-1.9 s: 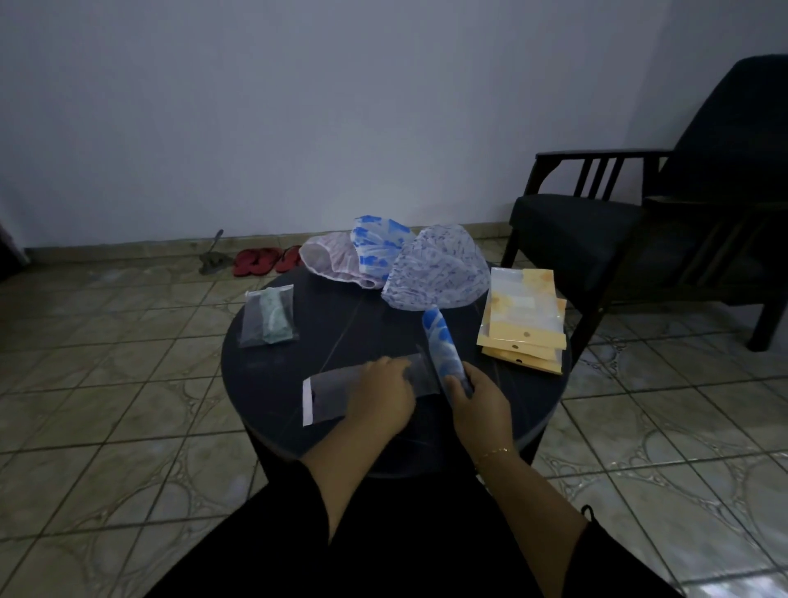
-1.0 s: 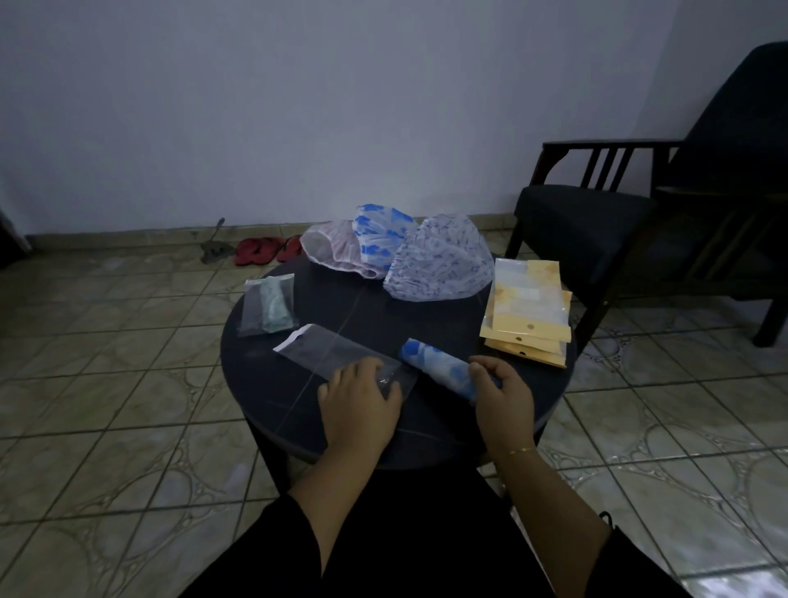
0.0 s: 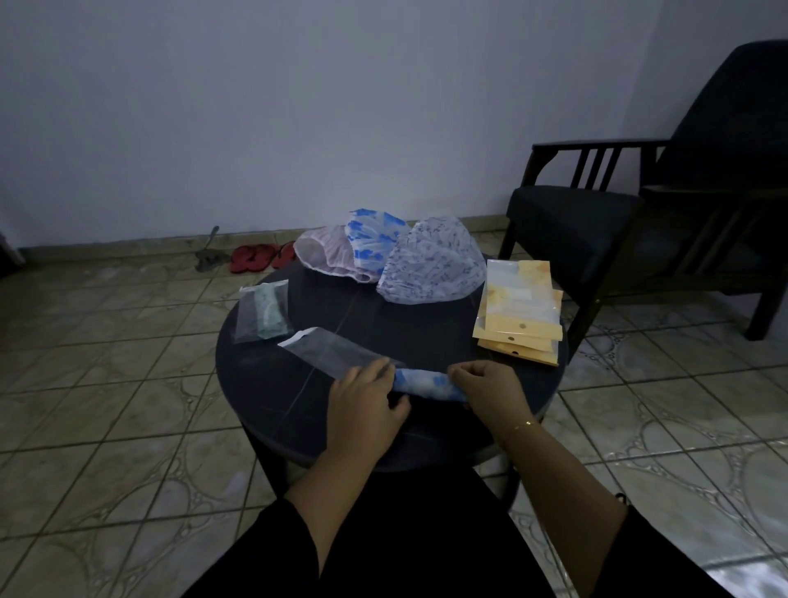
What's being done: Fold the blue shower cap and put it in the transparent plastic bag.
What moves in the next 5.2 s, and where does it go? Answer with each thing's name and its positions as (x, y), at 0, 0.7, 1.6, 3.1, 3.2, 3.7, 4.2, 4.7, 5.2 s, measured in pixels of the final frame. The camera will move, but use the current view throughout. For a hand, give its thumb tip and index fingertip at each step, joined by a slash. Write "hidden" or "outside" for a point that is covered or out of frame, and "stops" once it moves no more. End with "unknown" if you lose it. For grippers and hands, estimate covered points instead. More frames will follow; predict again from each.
rolled blue shower cap: (431, 385) (432, 383) (408, 373) (365, 369) (368, 369) (367, 368) (354, 366) (359, 362) (369, 366)
transparent plastic bag: (343, 358) (351, 371) (358, 368) (355, 369) (358, 369) (358, 368) (353, 370) (361, 365) (369, 366)
left hand: (402, 399)/(389, 365) (417, 395)/(389, 346) (416, 394)/(407, 345) (395, 387)/(393, 360) (397, 386)/(394, 358) (400, 381)/(395, 356) (414, 404)/(402, 370) (412, 395)/(410, 367) (344, 372)/(346, 342)
right hand: (452, 366)/(445, 371) (462, 368)/(455, 369) (442, 373)/(451, 358) (418, 395)/(416, 366) (418, 392)/(416, 367) (422, 393)/(419, 368) (419, 399)/(411, 372) (417, 391)/(422, 362) (398, 349)/(402, 358)

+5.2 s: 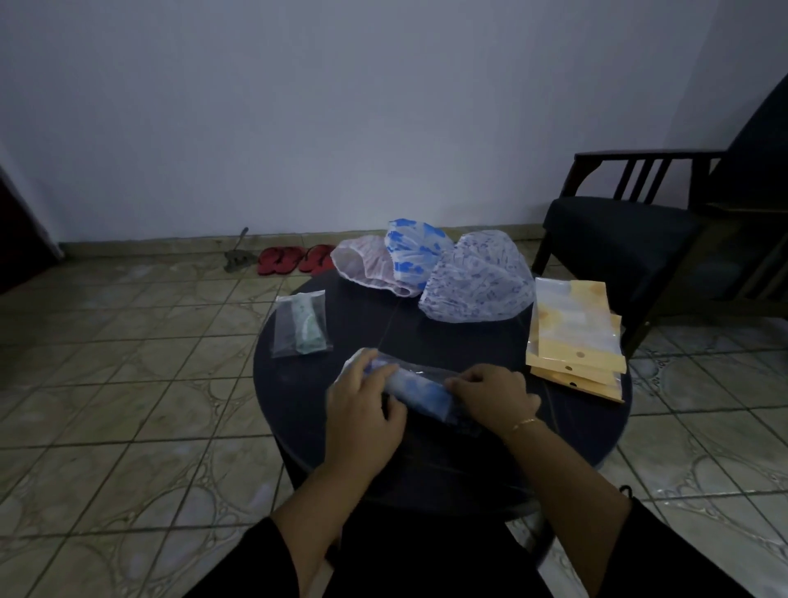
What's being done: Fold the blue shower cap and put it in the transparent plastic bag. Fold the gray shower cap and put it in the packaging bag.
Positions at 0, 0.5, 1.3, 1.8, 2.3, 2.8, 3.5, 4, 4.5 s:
rolled blue shower cap: (412, 390) (373, 341) (341, 303) (345, 317) stops
transparent plastic bag: (412, 390) (374, 343) (340, 303) (347, 319) stops
gray patterned shower cap: (479, 280) (479, 280) (476, 278) (473, 286) (453, 302) (456, 389) (442, 401) (448, 439) (449, 435)
left hand: (391, 398)/(393, 366) (325, 347)/(311, 322) (394, 325)/(397, 305) (437, 309)/(441, 306) (402, 316)/(413, 311) (450, 362)/(462, 386) (346, 376)/(352, 392) (360, 404)/(364, 383) (411, 441)/(399, 461)
right hand: (448, 376)/(452, 385) (403, 338)/(404, 330) (464, 279)/(473, 248) (485, 272)/(483, 244) (491, 282)/(492, 254) (479, 361)/(472, 362) (557, 387)/(541, 399) (539, 404)/(540, 407) (485, 361)/(503, 390)

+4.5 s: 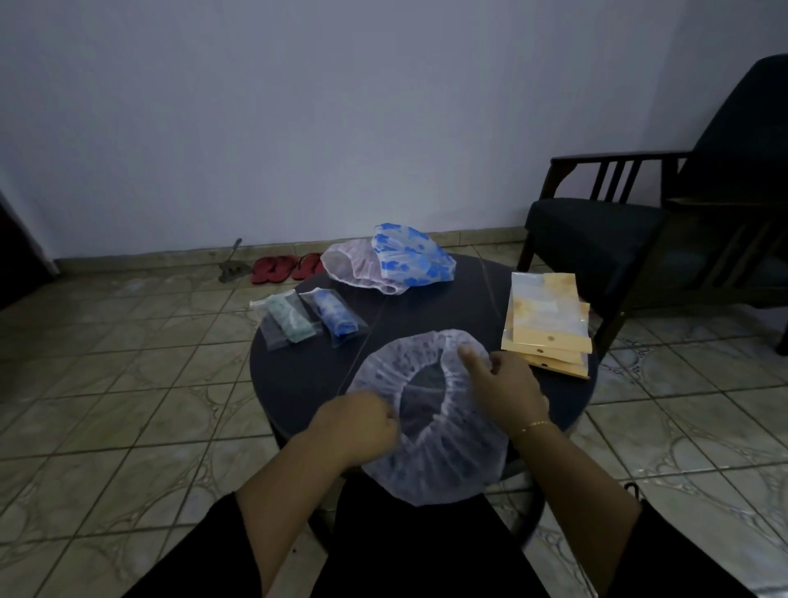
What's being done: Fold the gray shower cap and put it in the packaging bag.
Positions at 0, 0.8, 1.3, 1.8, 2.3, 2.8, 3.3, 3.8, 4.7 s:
gray patterned shower cap: (431, 414) (431, 455) (426, 437) (416, 431) (413, 439) (427, 430) (415, 449) (411, 459) (424, 444)
left hand: (394, 417)/(384, 437) (373, 362)/(368, 384) (338, 358)/(333, 385) (330, 387)/(333, 363) (431, 320)/(427, 308) (365, 319)/(359, 354) (436, 386)/(436, 356) (437, 401)/(411, 360) (405, 388)/(392, 365)
right hand: (457, 340)/(478, 370) (449, 405)/(473, 395) (494, 361)/(504, 393) (465, 381)/(486, 400) (488, 367)/(465, 355) (499, 375)/(507, 399) (453, 387)/(451, 352) (443, 404)/(447, 379) (457, 373)/(484, 380)

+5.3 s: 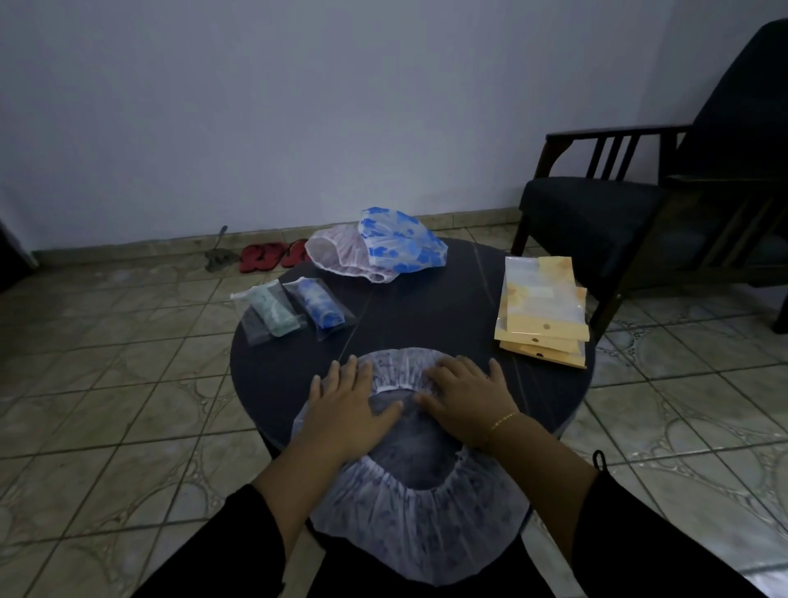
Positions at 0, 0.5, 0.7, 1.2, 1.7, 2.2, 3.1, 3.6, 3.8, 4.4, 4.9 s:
gray patterned shower cap: (414, 459) (409, 446) (414, 446) (412, 443) (418, 435) (417, 428) (406, 392) (406, 392) (415, 390) (419, 391) (402, 392)
left hand: (400, 399)/(371, 356) (381, 365)/(375, 337) (365, 381)/(365, 382) (379, 393)/(358, 361) (312, 412)/(340, 403) (318, 453)/(329, 418) (319, 392)/(304, 407) (371, 387)/(376, 370) (412, 396)/(412, 358) (423, 435)/(413, 365) (392, 375)/(380, 370)
right hand: (418, 386)/(423, 361) (425, 382)/(432, 365) (450, 367)/(479, 371) (431, 387)/(435, 353) (493, 380)/(475, 361) (520, 473)/(485, 410) (481, 378)/(499, 398) (444, 371)/(441, 351) (418, 387)/(419, 355) (447, 391)/(453, 358) (486, 375)/(492, 352)

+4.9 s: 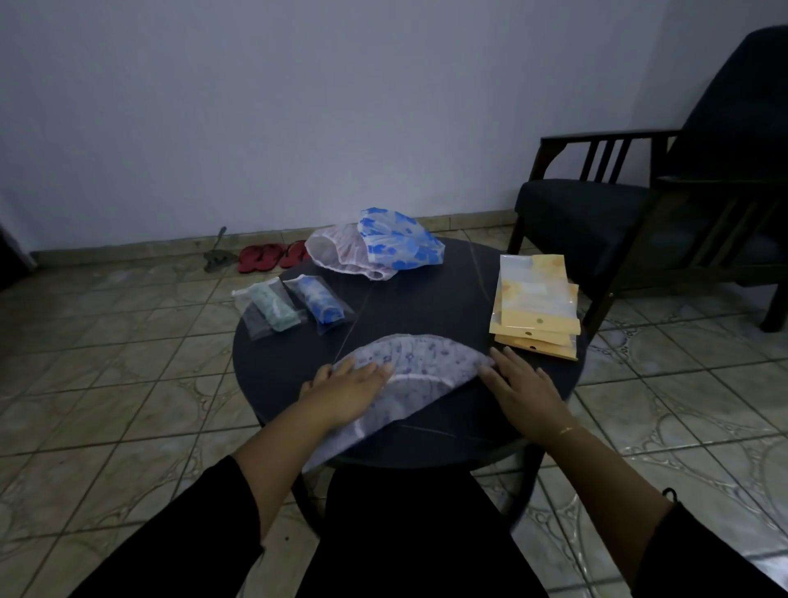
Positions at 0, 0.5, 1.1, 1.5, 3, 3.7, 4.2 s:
gray patterned shower cap: (400, 383) (393, 374) (388, 363) stops
left hand: (391, 366)/(379, 363) (382, 376)/(364, 359) (417, 422)/(406, 422) (407, 417)/(401, 417) (412, 409)/(412, 403) (392, 388)/(372, 379) (399, 409)/(396, 389)
right hand: (480, 366)/(486, 345) (450, 443)/(426, 389) (420, 435)/(423, 397) (430, 398)/(429, 403) (430, 389)/(431, 391) (424, 374)/(442, 388) (427, 383)/(426, 374)

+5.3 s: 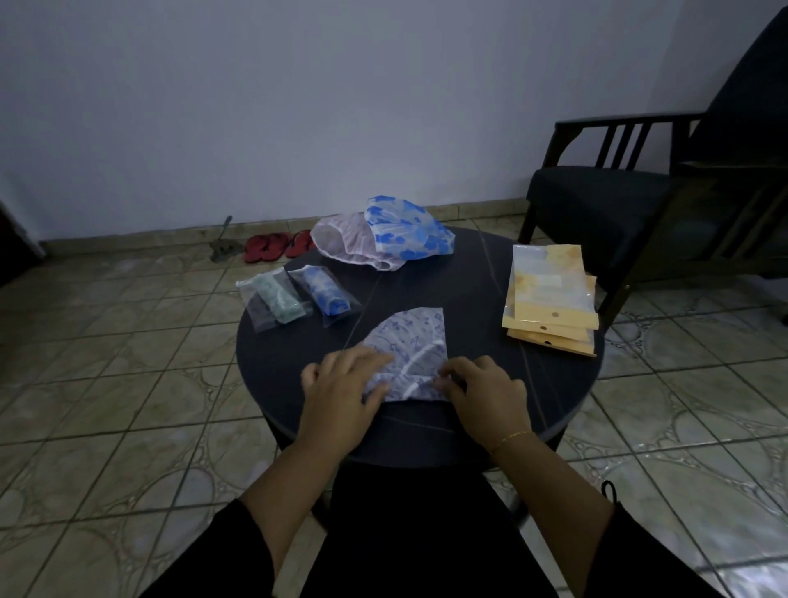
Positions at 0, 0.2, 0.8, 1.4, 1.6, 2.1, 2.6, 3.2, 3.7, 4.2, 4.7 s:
gray patterned shower cap: (405, 358) (402, 356) (400, 365) (405, 364) (405, 360) (403, 376) (410, 376) (416, 376) (412, 379) (409, 383) (406, 386)
left hand: (388, 383)/(391, 359) (395, 388)/(399, 375) (383, 372)/(346, 337) (385, 383)/(398, 376) (403, 394)/(400, 374) (392, 372)/(348, 338) (386, 380)/(401, 377) (394, 352)/(388, 361) (389, 352)/(380, 328) (388, 350)/(378, 329) (378, 358)/(363, 336)
right hand: (437, 372)/(441, 366) (435, 372)/(439, 362) (437, 372)/(444, 386) (441, 370)/(433, 360) (434, 376)/(433, 361) (435, 368)/(443, 384) (432, 369)/(441, 361) (436, 355)/(449, 385) (396, 338)/(407, 321) (408, 342)/(419, 323) (433, 355)/(438, 331)

